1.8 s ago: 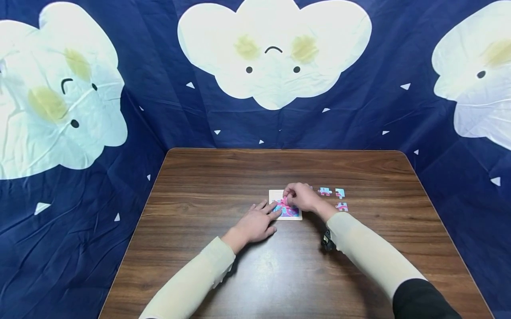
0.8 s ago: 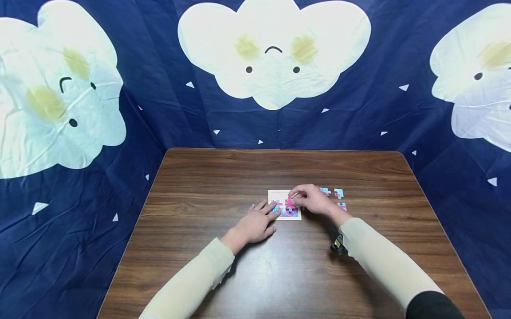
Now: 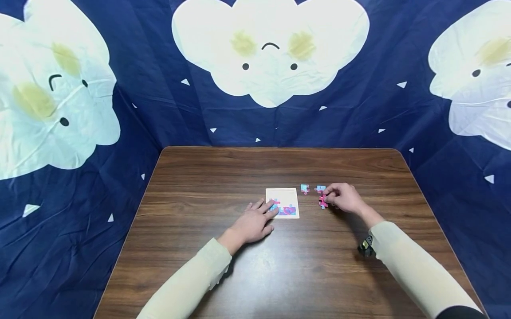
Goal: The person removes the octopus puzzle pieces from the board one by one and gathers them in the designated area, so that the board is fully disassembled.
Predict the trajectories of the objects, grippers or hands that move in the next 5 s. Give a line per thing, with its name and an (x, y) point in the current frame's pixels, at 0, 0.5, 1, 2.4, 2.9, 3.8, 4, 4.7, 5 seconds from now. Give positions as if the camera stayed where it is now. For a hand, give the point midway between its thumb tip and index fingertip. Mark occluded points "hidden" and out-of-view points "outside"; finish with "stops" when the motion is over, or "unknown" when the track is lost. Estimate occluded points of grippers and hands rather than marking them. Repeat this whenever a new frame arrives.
right hand: (319, 198) (319, 199) (319, 199) (281, 197) (270, 202) (270, 204) (271, 202) stops

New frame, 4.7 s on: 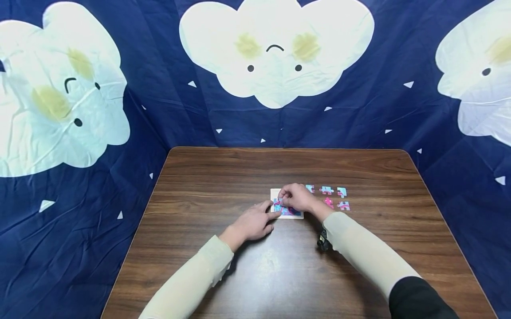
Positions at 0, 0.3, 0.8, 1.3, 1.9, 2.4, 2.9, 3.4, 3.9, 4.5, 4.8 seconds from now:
blue and pink puzzle piece: (279, 202) (279, 200) (298, 199) (311, 202) stops
right hand: (275, 201) (277, 199) (293, 196) (308, 200) (307, 202) (311, 198) (300, 205) (290, 210) stops

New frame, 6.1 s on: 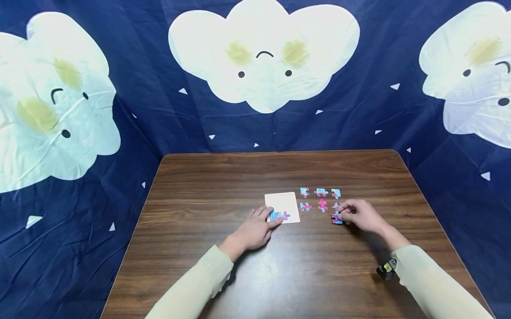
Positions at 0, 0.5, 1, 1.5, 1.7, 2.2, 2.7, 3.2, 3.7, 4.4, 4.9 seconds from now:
right hand: (333, 216) (340, 217) (339, 220) (338, 221) (336, 219) (336, 219) (310, 212) (282, 212) stops

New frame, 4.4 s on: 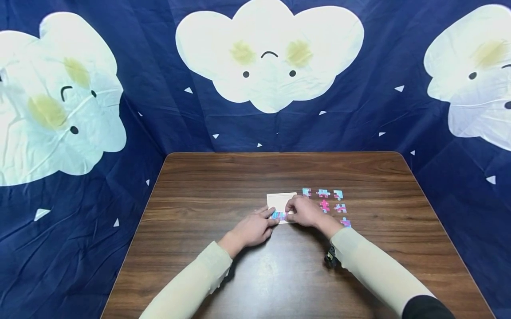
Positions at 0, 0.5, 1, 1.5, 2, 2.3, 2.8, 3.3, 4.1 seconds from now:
blue and purple edge puzzle piece: (283, 215) (283, 214) (288, 211) (319, 209) (329, 220) (328, 222) stops
right hand: (280, 216) (282, 214) (285, 210) (316, 209) (327, 218) (325, 219) (325, 221) (319, 213) (273, 211)

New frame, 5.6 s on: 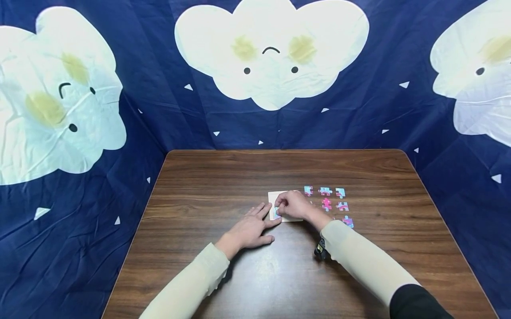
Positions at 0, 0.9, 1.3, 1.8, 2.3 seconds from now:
blue corner puzzle piece: (277, 212) (295, 209) (317, 214) (315, 222) (313, 223)
right hand: (270, 211) (291, 205) (312, 210) (309, 217) (307, 218)

